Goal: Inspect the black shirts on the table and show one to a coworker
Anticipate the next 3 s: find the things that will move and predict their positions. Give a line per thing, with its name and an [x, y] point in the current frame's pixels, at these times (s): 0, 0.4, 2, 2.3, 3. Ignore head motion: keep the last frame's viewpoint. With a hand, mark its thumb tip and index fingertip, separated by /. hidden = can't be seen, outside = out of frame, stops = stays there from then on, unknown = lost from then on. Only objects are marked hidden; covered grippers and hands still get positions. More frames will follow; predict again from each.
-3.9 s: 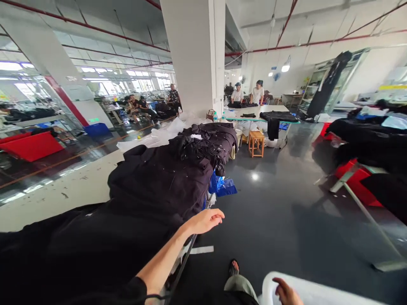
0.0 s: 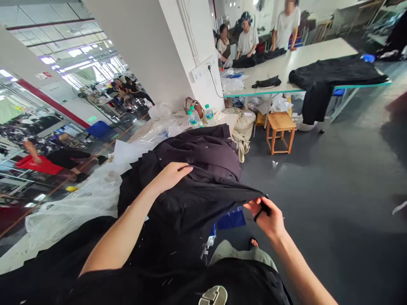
black garment piece with snaps and drawstring: [191, 206] [204, 170] [142, 168] [140, 148] [156, 137]
left hand: [193, 167]/[194, 171] [204, 149]/[199, 153] unknown
right hand: [261, 197]/[260, 203] [229, 176]/[229, 178] [216, 149]/[220, 153] [173, 145]/[168, 136] [155, 127]/[159, 139]

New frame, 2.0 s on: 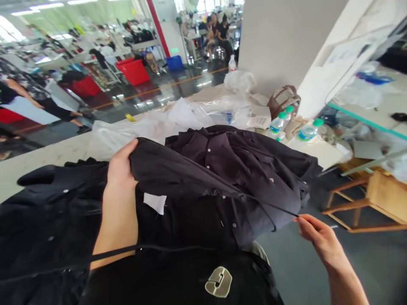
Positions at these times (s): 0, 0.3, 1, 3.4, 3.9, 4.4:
black garment piece with snaps and drawstring: [188, 180] [203, 161] [234, 177] hidden hidden hidden
right hand: [297, 219]/[294, 221] [245, 177]/[246, 155] [245, 144]/[234, 157] unknown

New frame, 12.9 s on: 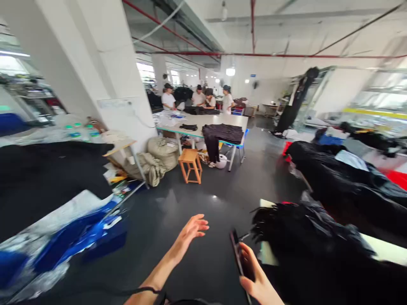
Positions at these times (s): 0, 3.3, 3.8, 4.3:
smartphone: [240, 261] hidden outside outside
right hand: [215, 271]/[218, 239] [2, 170]/[14, 175] [1, 170]/[11, 175] outside

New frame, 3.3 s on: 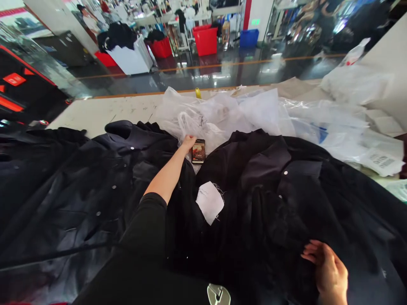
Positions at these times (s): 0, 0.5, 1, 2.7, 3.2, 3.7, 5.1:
black garment piece with snaps and drawstring: [280, 233] [280, 233] [267, 229] outside hidden outside [346, 277]
bundle of black garment pieces with white tag: [200, 225] [200, 225] [178, 253] hidden hidden [175, 246] [175, 246]

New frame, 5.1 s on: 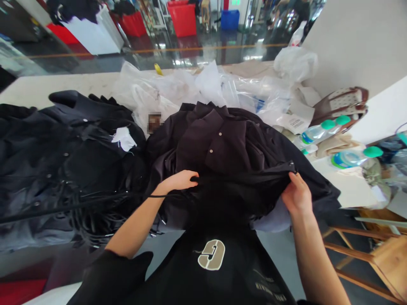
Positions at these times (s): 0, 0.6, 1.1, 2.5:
black garment piece with snaps and drawstring: [238, 193] [241, 177] [227, 188] [221, 168]
left hand: [196, 183]/[198, 182] [177, 148]/[174, 148] [187, 147]/[189, 144] [198, 153]/[201, 153]
right hand: [289, 172]/[288, 170] [320, 158]/[315, 153] [269, 176]/[274, 180] [243, 133]/[238, 136]

